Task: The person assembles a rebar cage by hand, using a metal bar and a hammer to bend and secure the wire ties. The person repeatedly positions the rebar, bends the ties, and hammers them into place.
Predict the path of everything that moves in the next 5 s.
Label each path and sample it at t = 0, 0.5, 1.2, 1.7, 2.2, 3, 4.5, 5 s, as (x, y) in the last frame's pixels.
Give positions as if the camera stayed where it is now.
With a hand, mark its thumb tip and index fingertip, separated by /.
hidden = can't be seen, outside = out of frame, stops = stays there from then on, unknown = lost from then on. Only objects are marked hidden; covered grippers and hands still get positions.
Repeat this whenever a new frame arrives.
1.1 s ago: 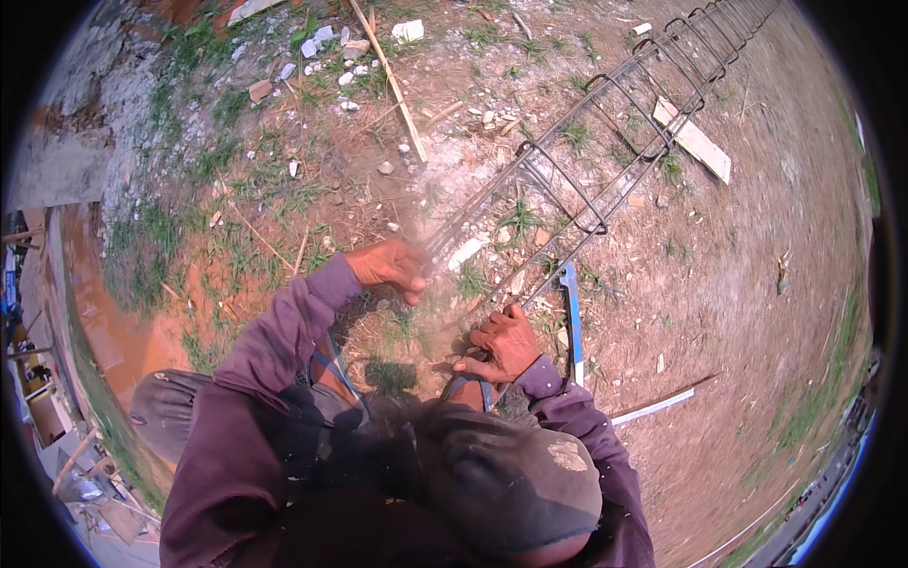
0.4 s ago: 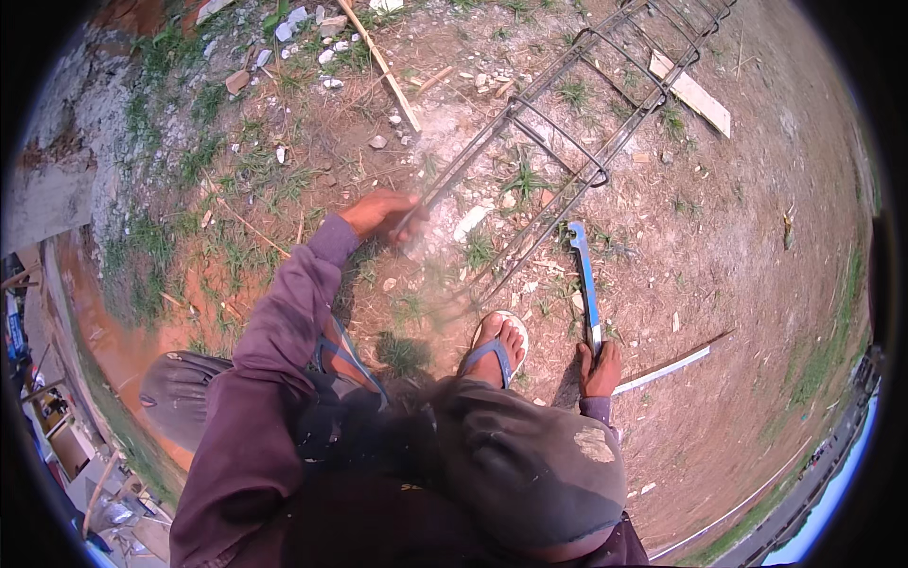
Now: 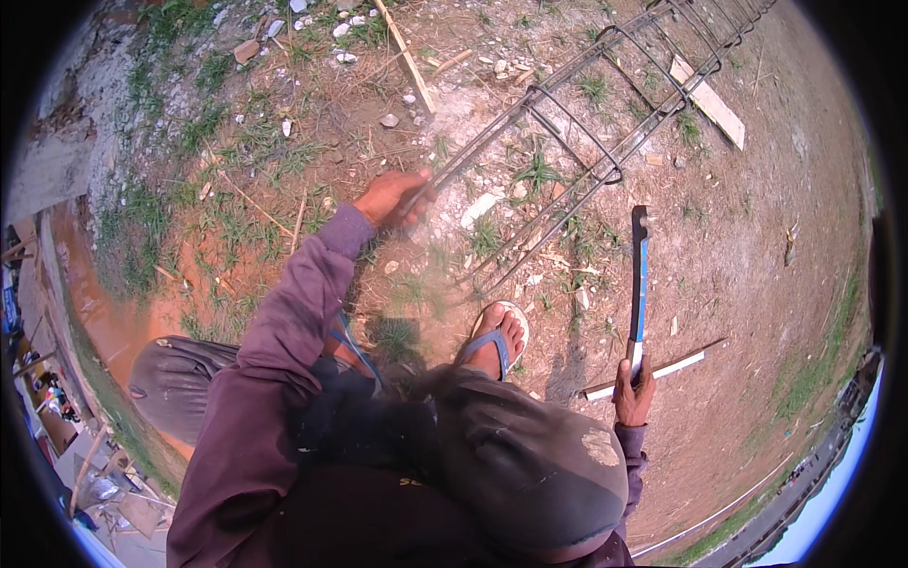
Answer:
flat metal bending bar with blue paint: (640, 291) (771, 202) (763, 190) (499, 278) (543, 301) (512, 351) (537, 298) (475, 325)
left hand: (425, 170)/(430, 200) (439, 156)/(438, 171) (706, 326)/(701, 302) (395, 135)/(411, 143) (412, 154)/(458, 187) (440, 158)/(458, 193) (440, 174)/(426, 190) (413, 141)/(433, 173)
right hand: (625, 359)/(627, 368) (789, 242)/(797, 213) (644, 385)/(699, 322) (671, 450)/(698, 472) unknown

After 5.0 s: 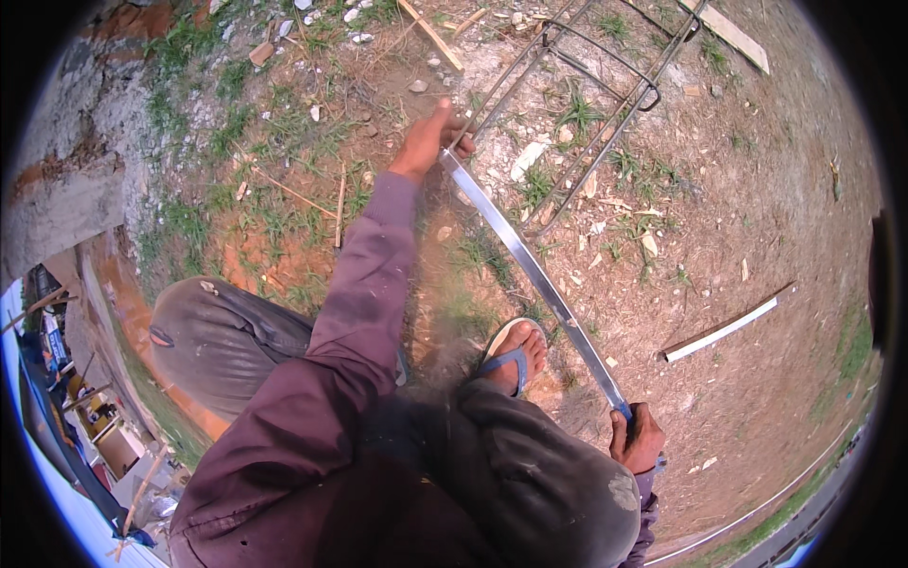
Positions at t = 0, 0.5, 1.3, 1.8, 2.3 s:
flat metal bending bar with blue paint: (541, 281) (584, 315) (580, 276) (547, 278) (554, 278)
left hand: (445, 99)/(472, 132) (431, 96)/(481, 129) (447, 94)/(490, 137) (448, 98)/(479, 131) (435, 125)/(474, 136)
right hand: (619, 411)/(631, 417) (678, 499)/(694, 459) (690, 531)/(723, 467) (603, 397)/(615, 373) (618, 390)/(628, 384)

